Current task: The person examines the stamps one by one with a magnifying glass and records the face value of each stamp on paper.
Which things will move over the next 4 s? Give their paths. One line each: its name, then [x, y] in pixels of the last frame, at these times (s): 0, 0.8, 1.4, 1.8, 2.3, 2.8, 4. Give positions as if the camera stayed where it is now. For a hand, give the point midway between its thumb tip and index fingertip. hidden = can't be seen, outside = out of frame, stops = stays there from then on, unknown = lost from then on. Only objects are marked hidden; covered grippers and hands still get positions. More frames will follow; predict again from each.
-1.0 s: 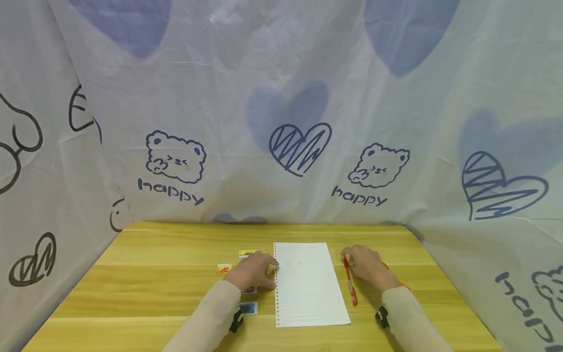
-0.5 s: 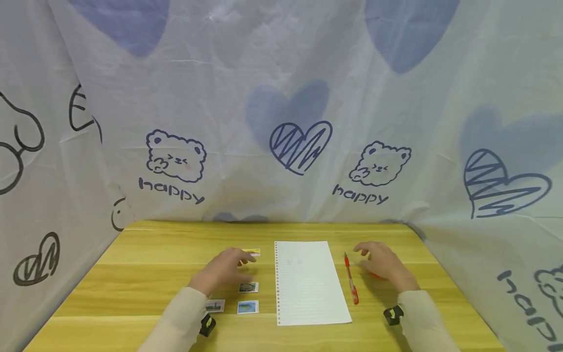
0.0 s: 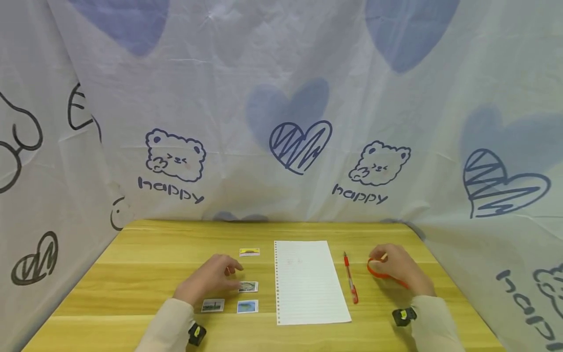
orange-red magnifying glass: [386, 273] [386, 273] [386, 273] [386, 273] [388, 274] [387, 273] [369, 262]
right hand: [364, 258] [378, 264] [380, 266] [384, 267] [388, 272] [389, 274] [370, 263]

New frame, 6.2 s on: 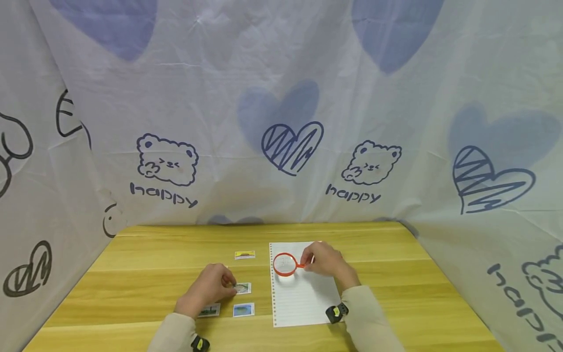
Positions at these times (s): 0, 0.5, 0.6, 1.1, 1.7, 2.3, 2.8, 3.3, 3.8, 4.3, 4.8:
orange-red magnifying glass: [294, 265] [287, 267] [286, 268] [278, 272] [269, 276] [262, 280] stops
right hand: [302, 263] [294, 264] [293, 265] [286, 268] [277, 271] [271, 275] stops

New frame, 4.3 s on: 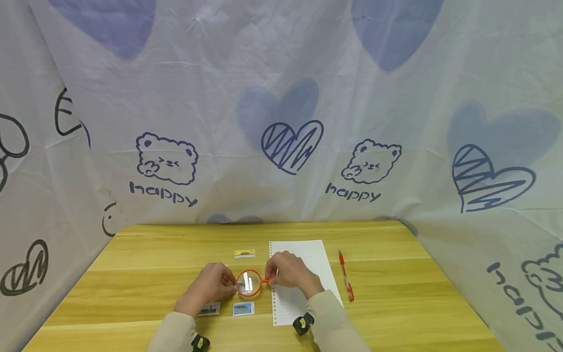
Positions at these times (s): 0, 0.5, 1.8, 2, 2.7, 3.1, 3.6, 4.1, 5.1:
orange-red magnifying glass: [259, 282] [261, 280] [322, 259] [328, 258] [354, 256] [366, 258] [377, 262] [383, 265] [384, 267]
right hand: [268, 277] [269, 275] [328, 257] [333, 256] [357, 257] [369, 259] [379, 262] [384, 264] [385, 266]

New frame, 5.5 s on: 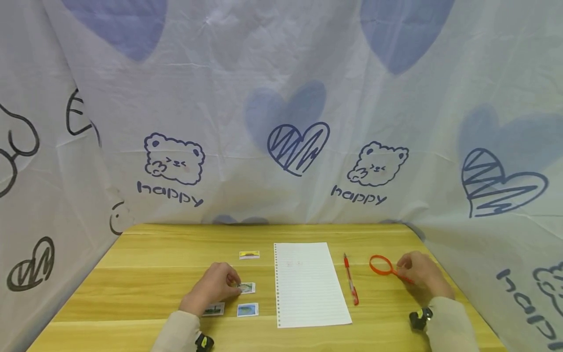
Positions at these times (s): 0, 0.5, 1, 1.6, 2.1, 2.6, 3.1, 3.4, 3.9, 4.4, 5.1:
red pen: [351, 281] [351, 281] [351, 281] [351, 281] [351, 281] [349, 279] [347, 263] [340, 249] [340, 241] [334, 242] [330, 245]
left hand: [242, 282] [260, 267] [277, 268] [282, 272] [281, 275] stops
right hand: [391, 265] [378, 255] [356, 251] [343, 259] [342, 264] [344, 265] [342, 258] [336, 253] [326, 249] [319, 249] [312, 252]

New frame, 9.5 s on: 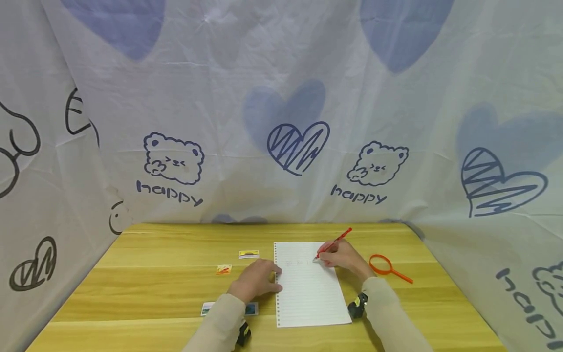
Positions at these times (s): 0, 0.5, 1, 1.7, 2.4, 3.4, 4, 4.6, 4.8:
red pen: [333, 244] [341, 241] [348, 249] [351, 267] [354, 278] [359, 282] stops
right hand: [316, 251] [324, 248] [332, 247] [342, 252] [346, 259] [348, 259] [344, 260] [340, 252] [339, 251]

